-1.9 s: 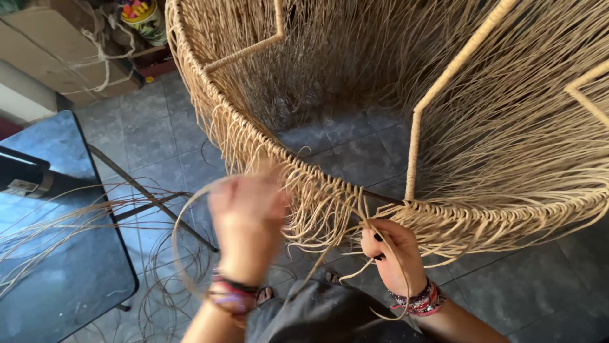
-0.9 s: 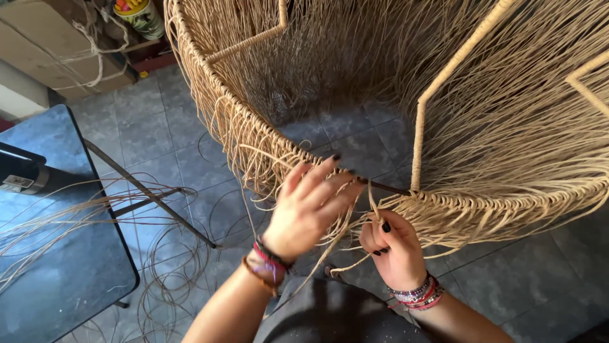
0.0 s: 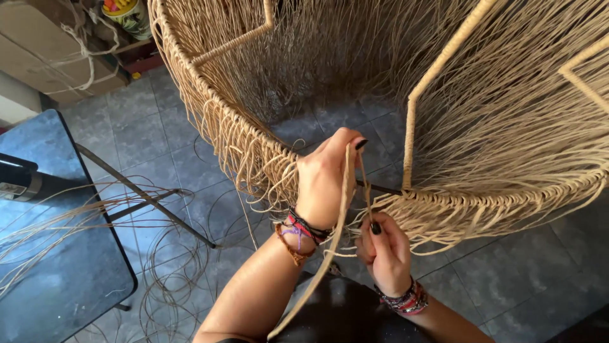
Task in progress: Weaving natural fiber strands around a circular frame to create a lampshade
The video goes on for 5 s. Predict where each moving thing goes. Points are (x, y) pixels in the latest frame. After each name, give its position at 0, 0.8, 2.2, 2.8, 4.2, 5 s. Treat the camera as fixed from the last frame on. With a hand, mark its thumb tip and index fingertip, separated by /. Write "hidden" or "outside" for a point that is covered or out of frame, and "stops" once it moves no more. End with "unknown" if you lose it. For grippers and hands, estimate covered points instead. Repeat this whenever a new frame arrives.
natural fiber strand: (364, 181) (370, 198) (342, 199) hidden hidden hidden
natural fiber strand: hidden hidden hidden hidden outside (11, 242)
left hand: (356, 142)/(359, 148) (344, 103)/(349, 142) (342, 215)/(357, 208) (177, 246)/(188, 233) outside/(17, 253) (5, 242)/(16, 240)
right hand: (375, 227)/(360, 228) (368, 233)/(372, 261) (378, 182)/(357, 165) (246, 261)/(220, 258) (13, 236)/(3, 233) (37, 215)/(28, 214)

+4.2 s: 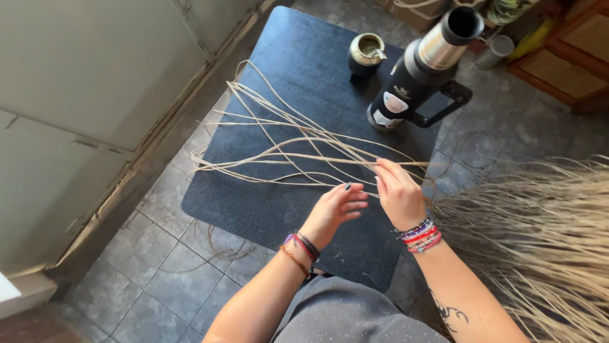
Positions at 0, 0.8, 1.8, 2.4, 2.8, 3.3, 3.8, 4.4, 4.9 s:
natural fiber strand: (328, 152) (393, 198) (369, 187) (370, 185) (366, 183) (385, 192) (406, 205) (506, 195) (474, 240)
left hand: (349, 188)/(362, 186) (397, 200)/(404, 207) (375, 182)/(385, 162) (312, 144)/(326, 130) (348, 153)/(366, 147) (342, 138)/(362, 130) (336, 127)/(360, 116) (427, 173)/(445, 182) (426, 171)/(436, 197)
right hand: (377, 176)/(374, 166) (433, 206)/(422, 191) (378, 201)/(366, 192) (410, 215)/(398, 213) (395, 208)/(384, 201) (422, 218)/(404, 224) (447, 240)/(434, 256) (514, 251)/(479, 223) (489, 280)/(468, 263)

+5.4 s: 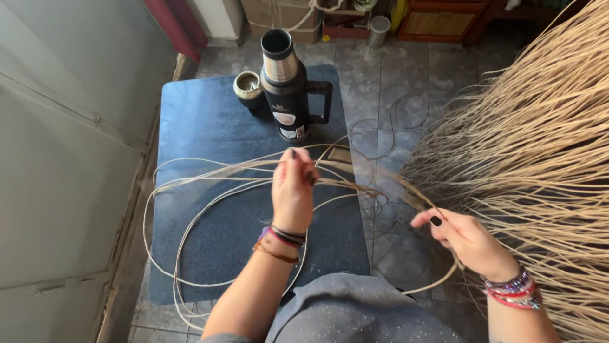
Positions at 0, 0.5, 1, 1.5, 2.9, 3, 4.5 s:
natural fiber strand: (404, 183) (435, 211) (506, 273) outside outside outside outside
left hand: (294, 153)/(306, 162) (371, 179)/(386, 185) (488, 233)/(515, 236) (603, 311)/(608, 334) outside outside outside/(604, 338)
right hand: (437, 220)/(415, 227) (449, 237)/(429, 240) (505, 303)/(482, 296) outside outside outside outside

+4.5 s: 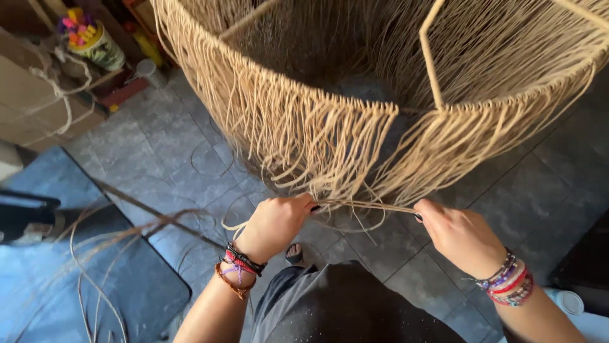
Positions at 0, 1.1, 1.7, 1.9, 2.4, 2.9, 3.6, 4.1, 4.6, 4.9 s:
natural fiber strand: (366, 205) (401, 124) (411, 115) (386, 73) (389, 130) (399, 133) (391, 119) (386, 122) (383, 123) (387, 135)
left hand: (311, 208)/(305, 206) (393, 122)/(395, 112) (371, 137)/(380, 129) (392, 154)/(398, 110) (382, 157)/(390, 161) (401, 114)/(397, 98) (317, 120)/(323, 113) (278, 112)/(280, 81) (327, 140)/(336, 104) (279, 115)/(292, 113)
right hand: (423, 219)/(428, 221) (403, 135)/(408, 138) (453, 117)/(433, 128) (416, 87)/(409, 78) (405, 149)/(395, 134) (414, 148)/(416, 136) (401, 154)/(393, 156) (399, 159)/(386, 160) (397, 158)/(384, 157) (395, 168)/(382, 164)

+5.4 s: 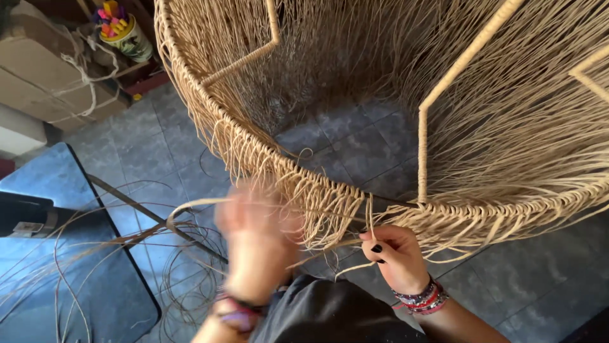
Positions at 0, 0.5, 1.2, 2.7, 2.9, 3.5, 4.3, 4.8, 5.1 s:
natural fiber strand: (369, 214) (369, 231) (366, 191) (346, 226) (342, 234) hidden hidden hidden hidden
natural fiber strand: hidden hidden hidden hidden hidden hidden (97, 273) (32, 318) (22, 307)
left hand: (293, 230)/(282, 194) (378, 237)/(394, 221) (353, 155)/(362, 151) (337, 232)/(340, 261) (352, 250)/(356, 266) (241, 297)/(250, 276) outside outside/(32, 283) outside
right hand: (373, 243)/(363, 236) (386, 238)/(381, 236) (378, 236)/(364, 235) (388, 203)/(381, 184) (386, 202)/(375, 191) (286, 285)/(256, 273) (109, 279)/(88, 267) (34, 286)/(21, 291) (142, 270)/(131, 272)

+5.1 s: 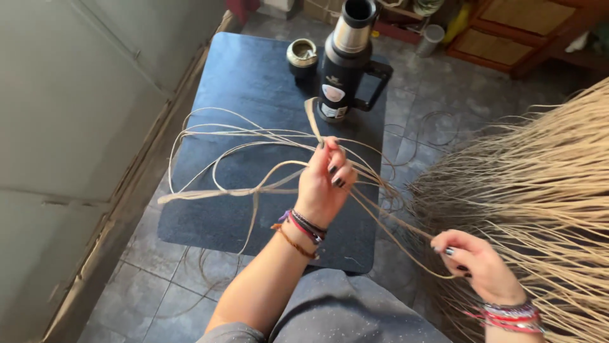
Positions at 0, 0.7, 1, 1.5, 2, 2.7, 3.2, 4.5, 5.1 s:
natural fiber strand: (366, 205) (387, 213) (379, 184) (358, 184) (349, 182) (370, 187) (367, 181) (484, 257) outside
left hand: (325, 142)/(333, 148) (385, 211)/(401, 175) (375, 163)/(389, 180) (308, 140)/(320, 151) (261, 132)/(285, 133) (384, 187)/(388, 187) (369, 178)/(375, 190) (490, 250)/(505, 249) outside
right hand: (449, 256)/(439, 249) (408, 210)/(399, 201) (399, 214)/(385, 216) (424, 206)/(407, 207) (441, 212)/(425, 209) (407, 186)/(391, 185) (393, 188)/(375, 184) (488, 281)/(466, 263) outside

